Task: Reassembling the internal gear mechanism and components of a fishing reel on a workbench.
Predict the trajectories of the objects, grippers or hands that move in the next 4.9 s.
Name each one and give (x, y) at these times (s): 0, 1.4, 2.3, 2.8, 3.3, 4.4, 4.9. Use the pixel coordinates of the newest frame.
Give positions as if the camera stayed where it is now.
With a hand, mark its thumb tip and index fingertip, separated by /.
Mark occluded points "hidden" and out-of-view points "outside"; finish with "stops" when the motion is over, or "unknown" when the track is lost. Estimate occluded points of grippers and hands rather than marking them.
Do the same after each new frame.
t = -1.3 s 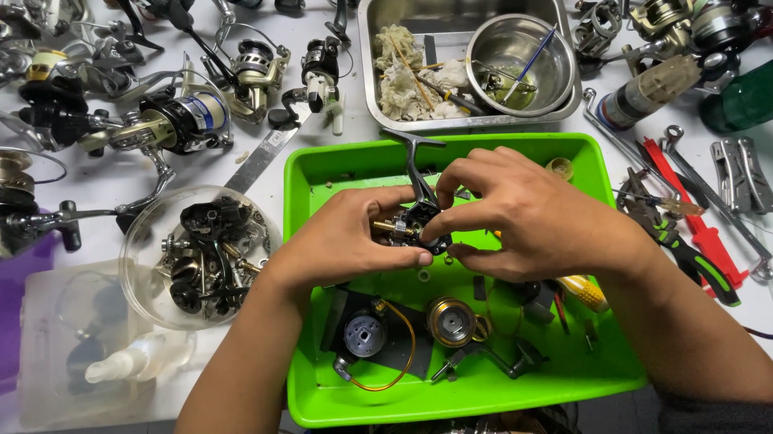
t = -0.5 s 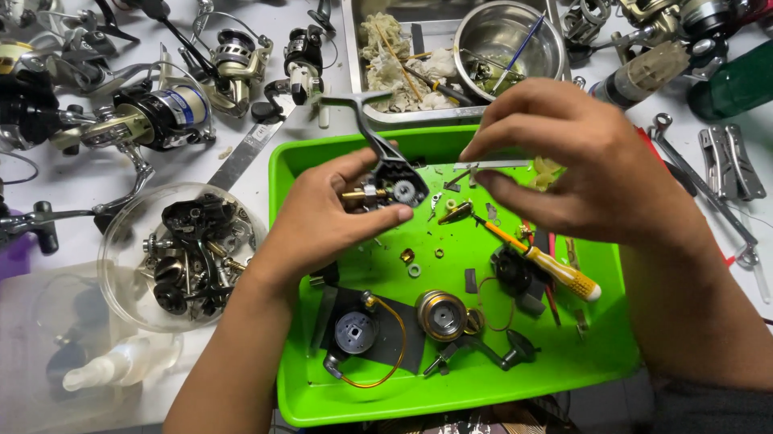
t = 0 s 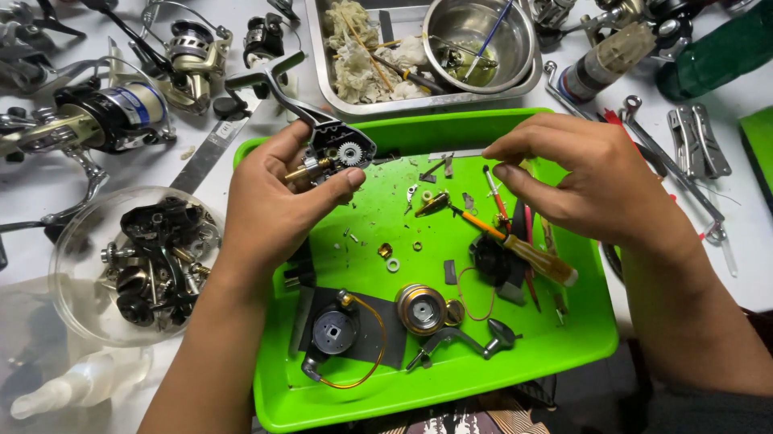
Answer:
black fishing reel body: (335, 148) (311, 129) (304, 150) (297, 152) (312, 136) (336, 144) (370, 177)
small silver screw: hidden hidden hidden hidden hidden (456, 179) (465, 156)
left hand: (357, 178)/(304, 121) (339, 156)/(295, 92) (339, 174)/(291, 114) (331, 176)/(280, 112) (343, 157)/(302, 99) (363, 173)/(325, 107) (389, 210)/(362, 145)
right hand: (497, 170)/(487, 155) (529, 125)/(536, 115) (544, 139)/(549, 135) (547, 138)/(552, 133) (490, 181)/(488, 168) (461, 180)/(462, 181) (472, 162)/(462, 173)

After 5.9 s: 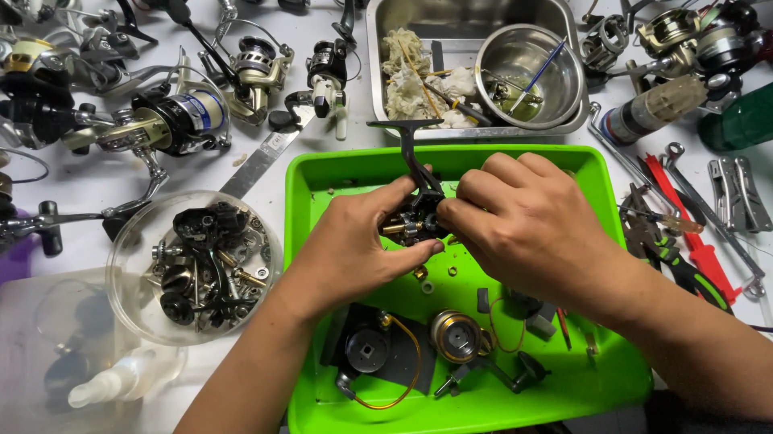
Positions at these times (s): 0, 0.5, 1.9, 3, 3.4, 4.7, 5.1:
black fishing reel body: (424, 213) (422, 212) (415, 196) stops
yellow and orange screwdriver: hidden hidden (549, 273) (513, 239) (512, 240) (508, 244) (511, 237)
left hand: (439, 248)/(424, 189) (433, 245)/(429, 180) (431, 233)/(402, 170) (429, 231)/(401, 170) (430, 231)/(402, 169) (430, 226)/(404, 168) (433, 227)/(409, 167)
right hand: (449, 208)/(462, 218) (445, 198)/(468, 224) (562, 304)/(561, 258) (533, 259)/(513, 234) (531, 260)/(510, 233) (528, 265)/(512, 231) (537, 256)/(517, 223)

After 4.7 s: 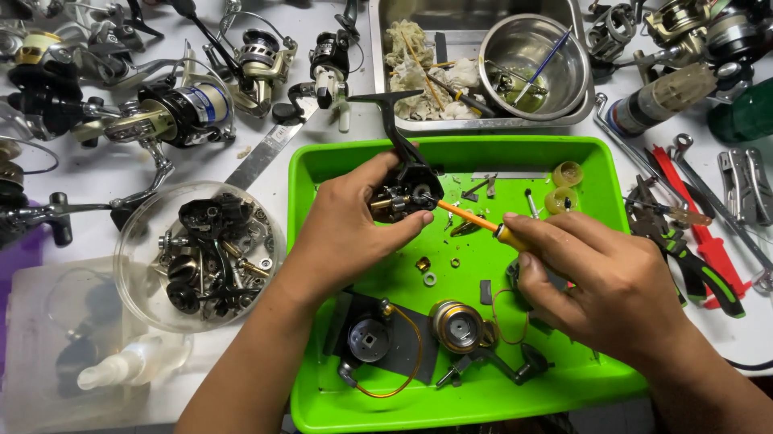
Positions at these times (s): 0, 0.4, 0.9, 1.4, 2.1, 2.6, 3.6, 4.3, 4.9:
yellow and orange screwdriver: (506, 234) (509, 227) (506, 226) (506, 225) (504, 226) (501, 230) (500, 232) (492, 235) (490, 236)
left hand: (429, 217)/(403, 159) (431, 217)/(408, 158) (431, 215)/(409, 155) (429, 213)/(403, 152) (429, 214)/(402, 153) (428, 208)/(421, 152) (407, 195)/(416, 142) (408, 197)/(421, 145) (405, 198)/(420, 147)
right hand: (527, 255)/(510, 221) (535, 246)/(515, 213) (530, 242)/(509, 212) (531, 239)/(508, 213) (526, 238)/(506, 215) (525, 242)/(502, 217) (526, 249)/(503, 221) (513, 254)/(498, 220) (508, 255)/(494, 227)

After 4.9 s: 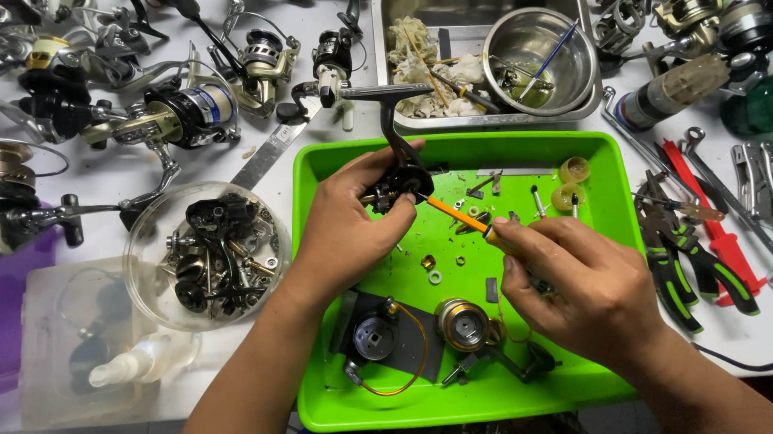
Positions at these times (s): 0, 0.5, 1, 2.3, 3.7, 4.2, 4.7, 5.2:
black fishing reel body: (406, 181) (406, 180) (410, 178) (416, 188) (425, 190) (411, 180) (411, 179) (414, 187)
yellow and orange screwdriver: (494, 234) (493, 232) (497, 225) (501, 227) (522, 222) (510, 206) (514, 207) (515, 202)
left hand: (408, 197)/(423, 145) (420, 202)/(422, 140) (416, 206)/(407, 155) (417, 216)/(418, 160) (438, 227)/(411, 157) (427, 202)/(426, 153) (430, 204)/(433, 143) (439, 216)/(437, 156)
right hand: (513, 253)/(498, 225) (511, 251)/(501, 220) (497, 242)/(502, 218) (500, 239)/(503, 220) (525, 240)/(518, 212) (534, 220)/(499, 206) (518, 221)/(519, 197) (519, 216)/(518, 194)

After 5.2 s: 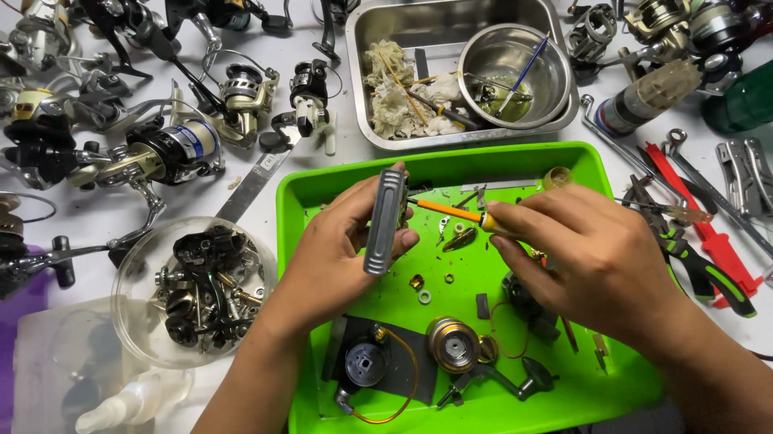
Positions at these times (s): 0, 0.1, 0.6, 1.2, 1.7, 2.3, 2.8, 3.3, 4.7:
black fishing reel body: (389, 211) (390, 214) (390, 216) (393, 216) (392, 224) (386, 217) (383, 226) (385, 225) (357, 199)
yellow and orange screwdriver: (489, 221) (493, 217) (490, 227) (489, 230) (481, 236) (479, 228) (481, 223) (478, 231) (443, 218)
left hand: (414, 239)/(410, 179) (417, 244)/(411, 184) (419, 244)/(419, 197) (418, 247)/(419, 199) (412, 250)/(408, 178) (407, 238)/(409, 184) (406, 242)/(400, 162) (408, 242)/(405, 169) (344, 188)/(380, 157)
right hand: (495, 234)/(492, 213) (506, 224)/(495, 214) (491, 253)/(497, 209) (490, 244)/(495, 226) (476, 256)/(482, 234) (477, 237)/(484, 223) (481, 238)/(486, 215) (480, 246)/(476, 225) (459, 230)/(426, 215)

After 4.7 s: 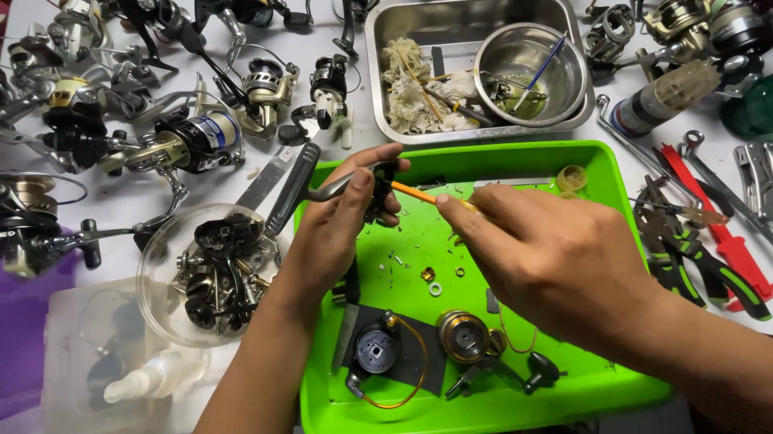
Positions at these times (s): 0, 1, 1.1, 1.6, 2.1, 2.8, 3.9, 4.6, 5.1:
black fishing reel body: (376, 188) (360, 186) (358, 183) (337, 180) (333, 184) (332, 178) (394, 213) (429, 247) (427, 257)
yellow and orange screwdriver: (459, 207) (427, 206) (424, 206) (408, 214) (403, 210) (399, 213) (575, 284) (546, 331) (546, 331)
left hand: (365, 176)/(398, 149) (354, 172)/(383, 147) (348, 169)/(383, 145) (350, 170)/(386, 149) (353, 174)/(385, 147) (337, 163)/(377, 142) (378, 188)/(417, 171) (419, 222)/(426, 245) (426, 227)/(407, 257)
right hand: (475, 219)/(443, 204) (443, 227)/(415, 195) (442, 230)/(417, 198) (460, 233)/(411, 207) (450, 240)/(413, 203) (437, 225)/(403, 200) (563, 313)/(562, 261) (501, 276)/(476, 232) (443, 281)/(432, 258)

